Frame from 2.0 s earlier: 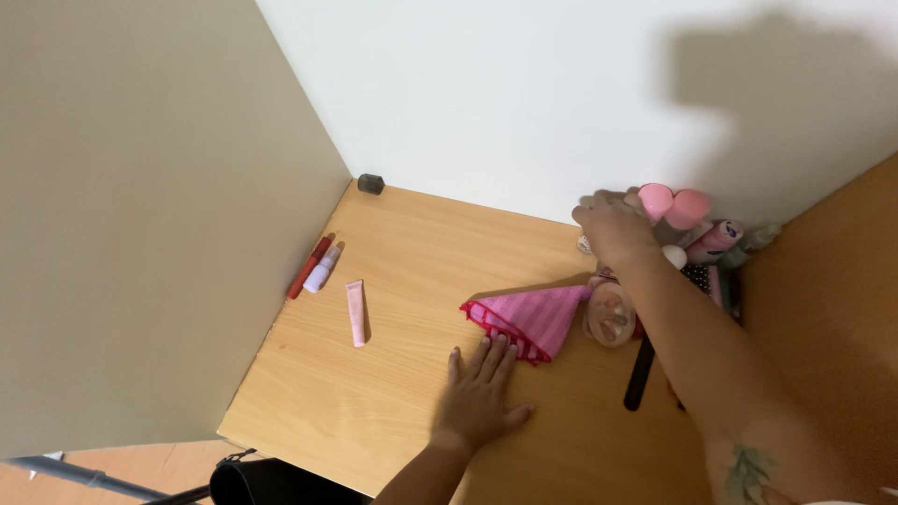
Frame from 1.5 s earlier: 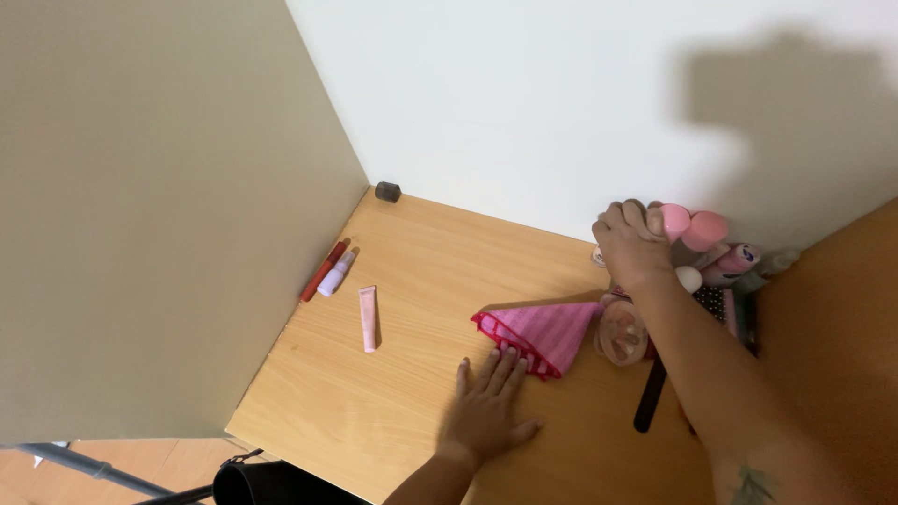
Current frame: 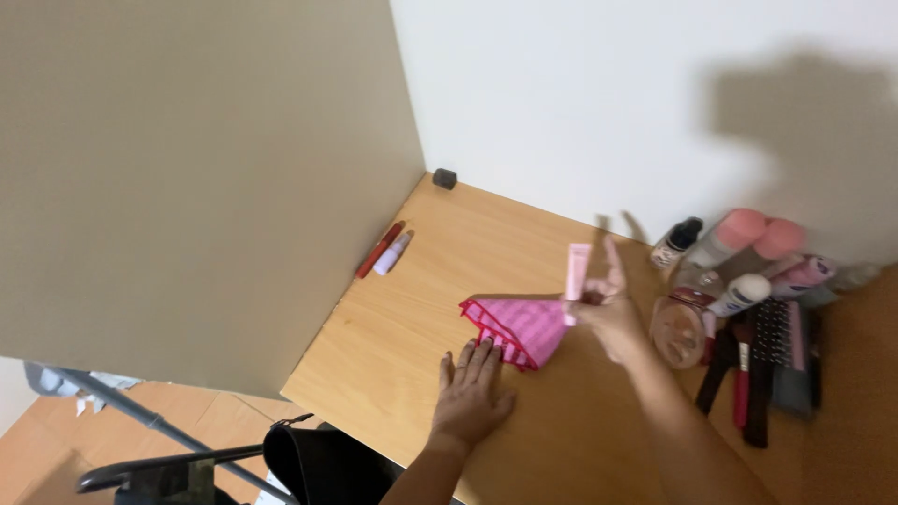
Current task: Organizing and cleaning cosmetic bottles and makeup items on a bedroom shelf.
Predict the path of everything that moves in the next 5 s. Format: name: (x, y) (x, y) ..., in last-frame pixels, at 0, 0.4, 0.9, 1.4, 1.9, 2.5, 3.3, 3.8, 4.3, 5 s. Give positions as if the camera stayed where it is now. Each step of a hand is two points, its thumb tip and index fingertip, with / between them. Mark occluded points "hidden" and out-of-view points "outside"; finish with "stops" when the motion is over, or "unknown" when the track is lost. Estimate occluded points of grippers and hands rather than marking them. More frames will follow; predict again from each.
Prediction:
pale pink squeeze tube: (575, 281) (673, 290) (681, 271) (680, 267) (691, 262) (706, 257) stops
red lip crayon: (380, 248) (380, 248) (380, 248) (380, 248) (380, 248) (380, 248) (385, 230) (387, 261) (500, 292) (568, 334)
lilac cosmetic tube: (393, 252) (393, 252) (393, 252) (393, 252) (393, 252) (393, 252) (388, 248) (400, 258) (518, 277) (631, 338)
left hand: (511, 394)/(494, 346) (511, 396)/(494, 347) (513, 395)/(495, 347) (511, 394)/(494, 345) (508, 390)/(492, 342) (506, 382)/(468, 327) (492, 370)/(451, 315) (493, 370)/(451, 317) (495, 365)/(456, 313) (576, 351)/(573, 332)
right hand: (567, 308)/(606, 241) (676, 283)/(685, 271) (689, 265)/(695, 257) (689, 260)/(693, 251) (620, 261)/(625, 241) (485, 347)/(471, 310) (402, 259)/(379, 235) (416, 259)/(401, 249) (505, 297)/(502, 281) (626, 359)/(617, 321)

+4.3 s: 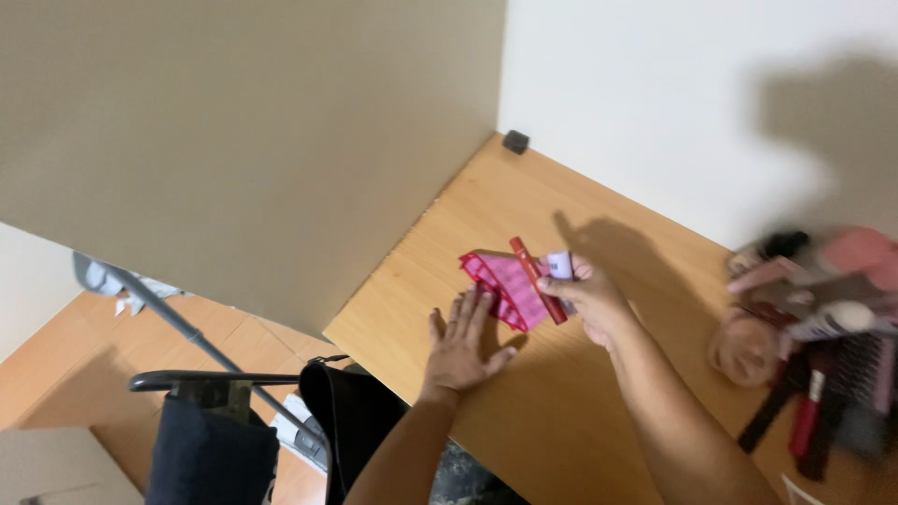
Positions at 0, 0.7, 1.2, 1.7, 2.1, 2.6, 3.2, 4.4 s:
red lip crayon: (537, 279) (618, 345) (697, 392) (735, 358) (778, 250) (777, 235) (784, 225) hidden
lilac cosmetic tube: (560, 267) (675, 355) (699, 402) (726, 365) (769, 258) (754, 258) (742, 280) (742, 280)
left hand: (518, 350)/(487, 291) (605, 354)/(606, 334) (659, 399)/(667, 379) (620, 399)/(627, 343) (612, 399)/(611, 355) stops
right hand: (541, 284)/(541, 267) (658, 372)/(655, 331) (675, 388)/(672, 345) (703, 348)/(703, 336) (744, 249)/(746, 245) (757, 237)/(766, 232) (768, 221)/(785, 219) (746, 247)/(747, 237)

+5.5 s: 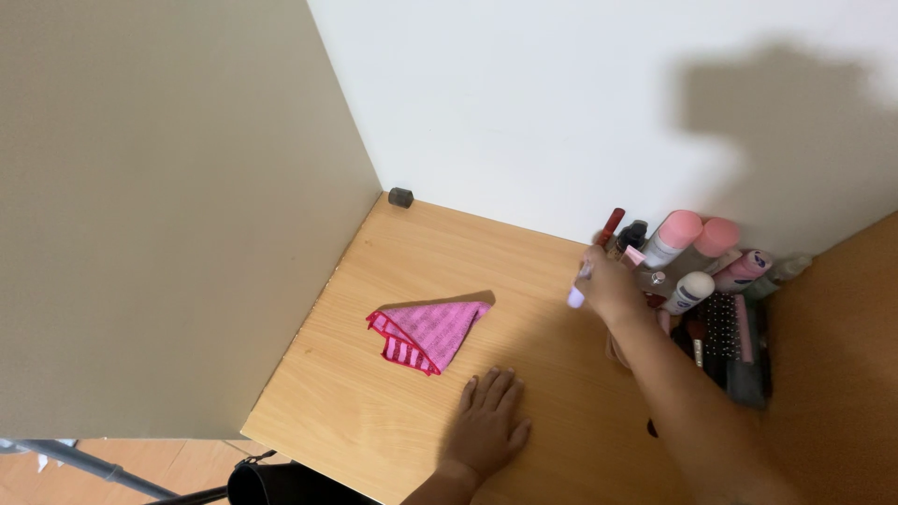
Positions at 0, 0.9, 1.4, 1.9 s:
lilac cosmetic tube: (579, 289) (584, 242) stops
small black cube-shaped cap: (400, 198) (400, 198) (410, 202) (458, 267)
right hand: (579, 280)/(583, 263) (490, 255)/(492, 237) (410, 230)/(392, 207) (451, 276)/(454, 267)

